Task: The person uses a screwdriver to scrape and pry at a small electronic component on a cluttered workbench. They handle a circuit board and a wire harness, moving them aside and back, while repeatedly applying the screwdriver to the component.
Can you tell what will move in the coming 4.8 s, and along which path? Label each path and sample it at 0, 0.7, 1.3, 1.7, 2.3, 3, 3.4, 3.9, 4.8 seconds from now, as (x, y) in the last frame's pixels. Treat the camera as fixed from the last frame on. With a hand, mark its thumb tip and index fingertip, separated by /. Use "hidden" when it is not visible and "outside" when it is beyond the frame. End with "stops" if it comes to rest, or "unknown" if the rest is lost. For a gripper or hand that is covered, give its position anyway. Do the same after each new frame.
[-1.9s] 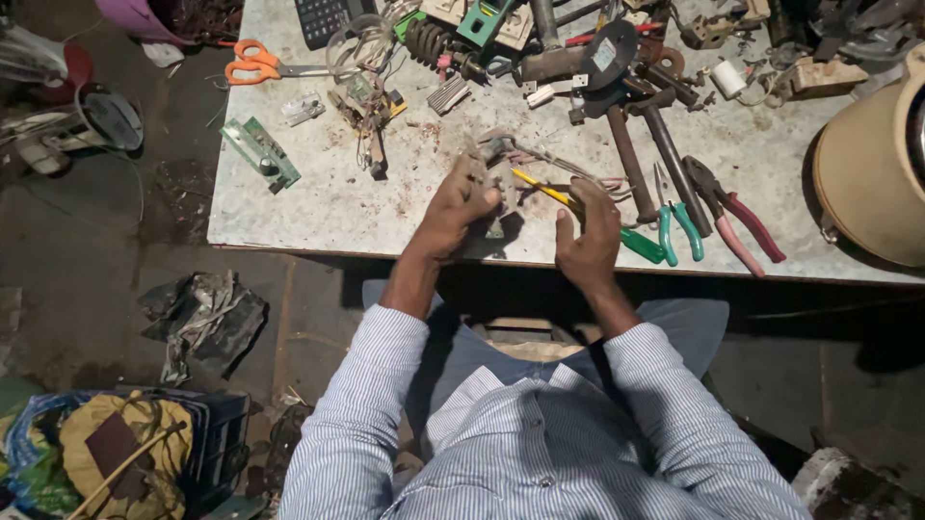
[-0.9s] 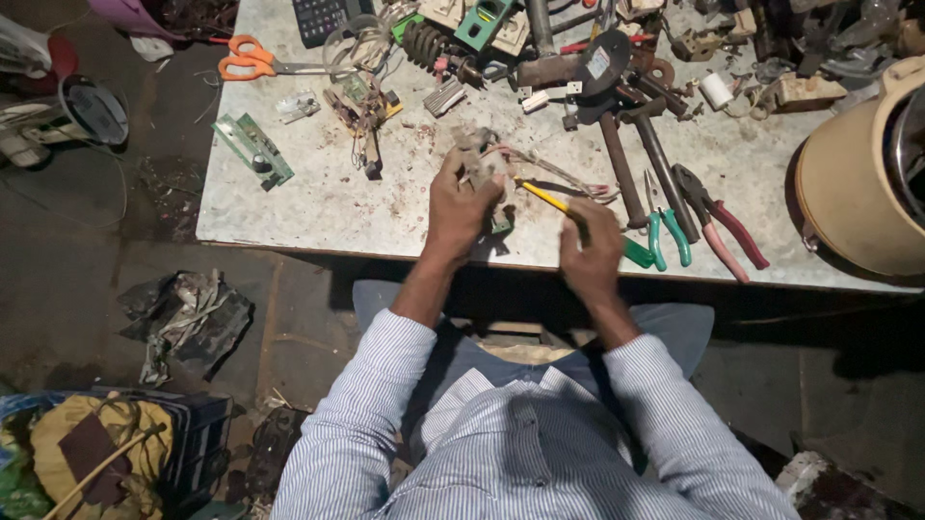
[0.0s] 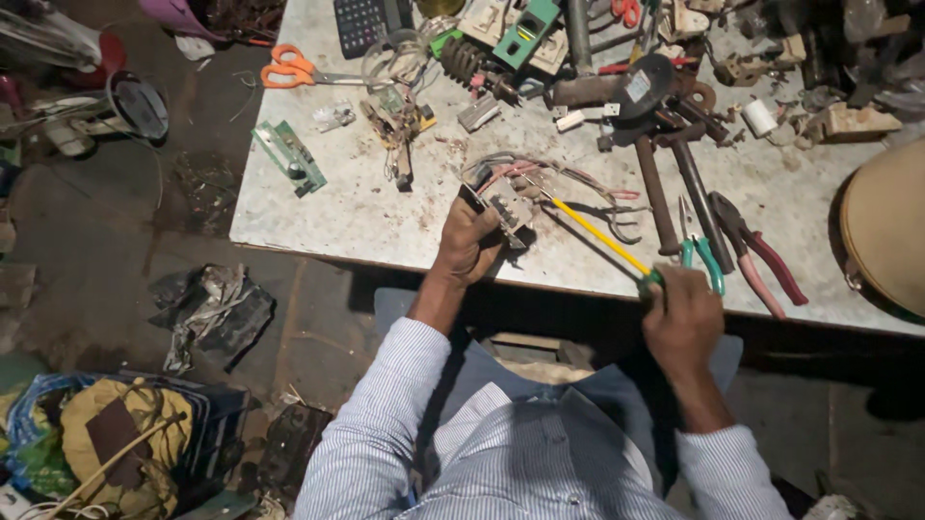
yellow screwdriver with green handle: (607, 243) (628, 265) (629, 281) (622, 293) (619, 291) (624, 284) (621, 287) (622, 285) (636, 289)
metal switch component with pink wires: (494, 205) (489, 112) (555, 141) (560, 188) stops
left hand: (493, 213)/(510, 165) (478, 130)/(483, 76) (550, 166)/(544, 112) (559, 207)/(549, 168) (566, 205)/(551, 177) (567, 207)/(545, 175) (569, 208)/(546, 175) (568, 209)/(548, 178) (551, 211)/(538, 180)
right hand: (655, 286)/(659, 267) (655, 338)/(647, 323) (640, 359)/(644, 330) (641, 365)/(645, 343) (648, 357)/(651, 333) (661, 348)/(661, 322) (658, 352)/(656, 324) (660, 355)/(656, 325) (693, 349)/(673, 329)

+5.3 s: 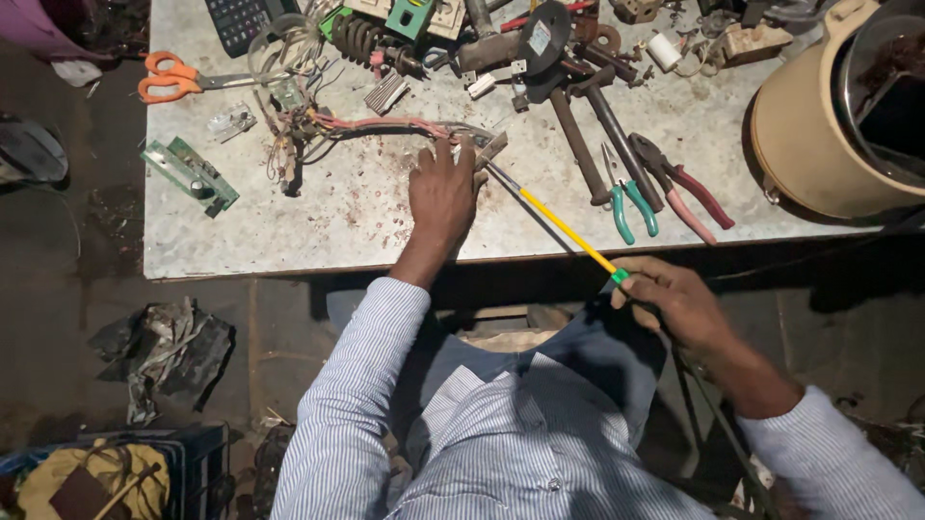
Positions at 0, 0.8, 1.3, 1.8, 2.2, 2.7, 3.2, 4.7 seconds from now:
yellow screwdriver with green handle: (574, 237) (586, 224) (580, 224) (578, 231) (576, 220) (578, 227) (580, 213) (588, 228)
right hand: (629, 284)/(610, 272) (636, 266)/(622, 235) (656, 262)/(629, 250) (632, 272)/(616, 254) (634, 283)/(614, 240) (649, 251)/(622, 259) (654, 278)/(629, 237) (630, 286)/(641, 263)

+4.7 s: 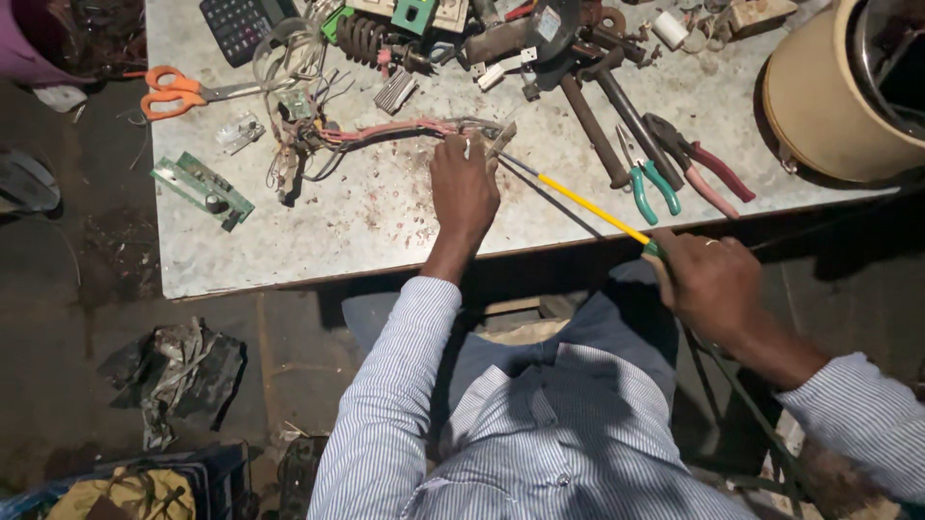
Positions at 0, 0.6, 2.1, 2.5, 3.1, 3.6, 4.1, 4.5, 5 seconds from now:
yellow screwdriver with green handle: (600, 212) (597, 208) (588, 215) (600, 201) (596, 198) (594, 202) (592, 205) (599, 190) (592, 209)
right hand: (646, 266)/(655, 243) (649, 259)/(644, 224) (655, 250)/(643, 238) (660, 255)/(664, 227) (653, 231)/(644, 242) (653, 232)/(650, 243) (641, 251)/(647, 231) (673, 231)/(659, 205) (663, 234)/(641, 241)

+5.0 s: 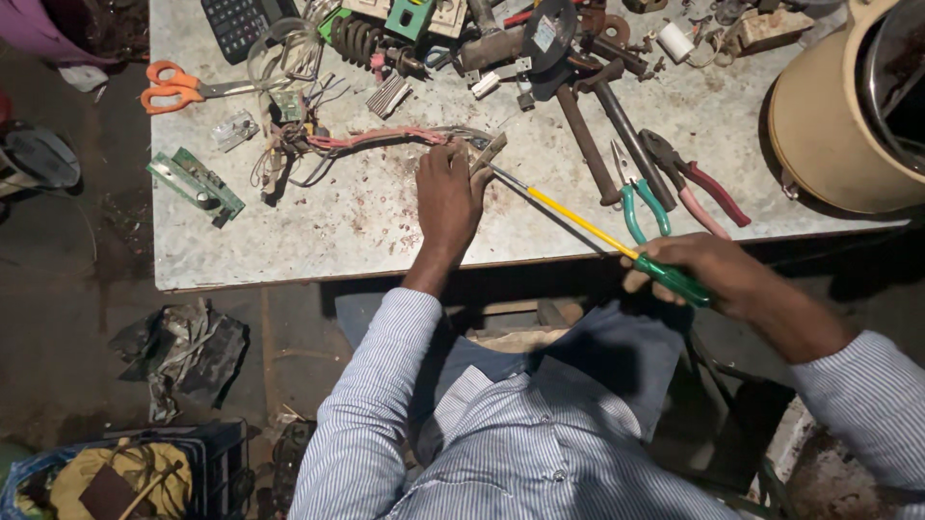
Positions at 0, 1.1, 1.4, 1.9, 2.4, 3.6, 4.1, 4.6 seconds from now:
yellow screwdriver with green handle: (587, 225) (592, 225) (590, 222) (595, 213) (583, 216) (570, 193) stops
right hand: (656, 256)/(635, 261) (595, 238)/(608, 230) (584, 227)/(593, 231) (587, 220)/(593, 215) (576, 218)/(582, 216) (495, 170)/(501, 168) (487, 162)/(490, 158) (547, 160)/(560, 145)

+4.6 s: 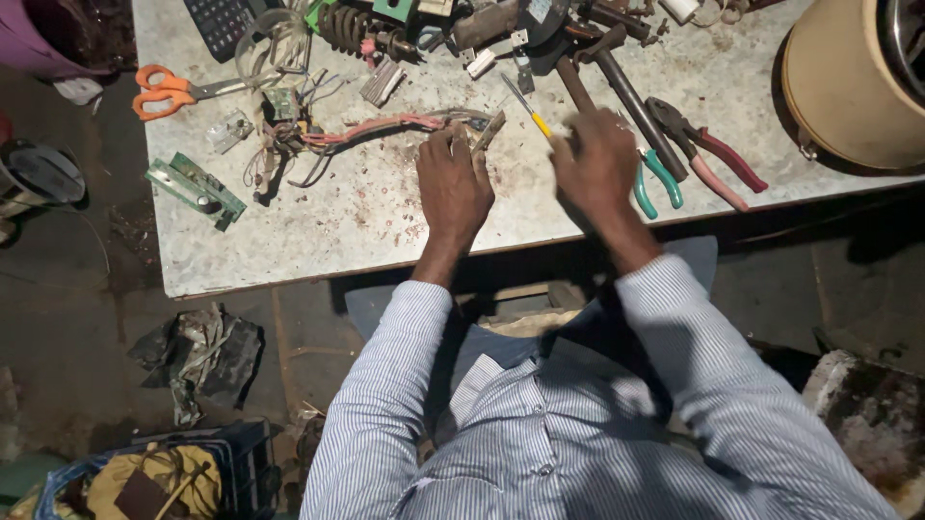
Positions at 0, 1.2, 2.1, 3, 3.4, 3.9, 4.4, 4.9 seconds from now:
yellow screwdriver with green handle: (575, 169) (575, 230) (570, 227) (572, 224) (583, 215) (577, 221) (576, 223) (565, 233)
right hand: (552, 139)/(564, 122) (622, 278)/(619, 257) (615, 274)/(612, 252) (621, 273)/(612, 245) (654, 250)/(642, 234) (627, 270)/(631, 256) (624, 258)/(608, 275) (631, 279)/(603, 272)

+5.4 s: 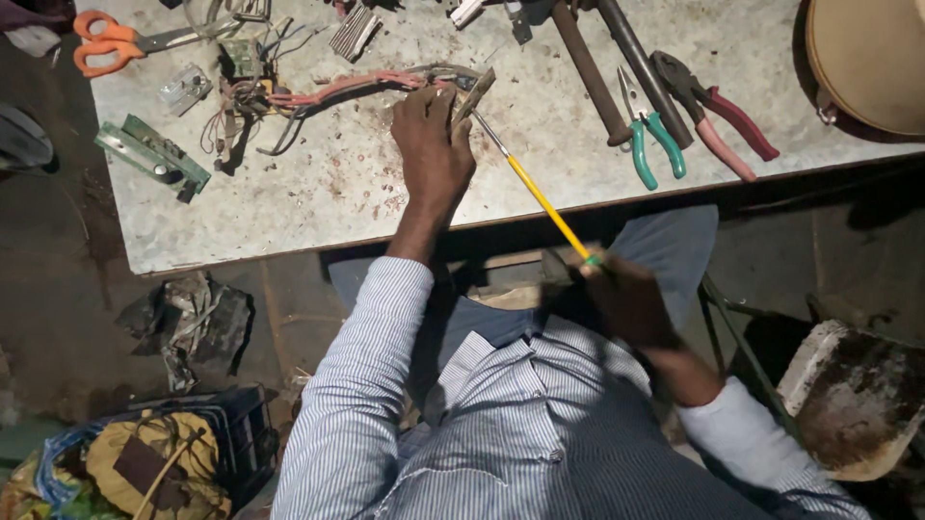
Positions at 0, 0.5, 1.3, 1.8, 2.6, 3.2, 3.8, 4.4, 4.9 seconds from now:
yellow screwdriver with green handle: (551, 211) (550, 211) (547, 209) (553, 207) (558, 195) (567, 194) (587, 172) (589, 169) (578, 165)
left hand: (466, 125)/(451, 86) (466, 123)/(448, 84) (460, 112)/(450, 86) (456, 111)/(449, 87) (453, 112)/(447, 88) stops
right hand: (586, 267)/(589, 263) (589, 272)/(585, 247) (592, 259)/(572, 278) (588, 260)/(583, 256) (603, 255)/(596, 225) (621, 231)/(608, 257) (652, 211)/(627, 178) (653, 198)/(626, 177) (633, 207)/(620, 181)

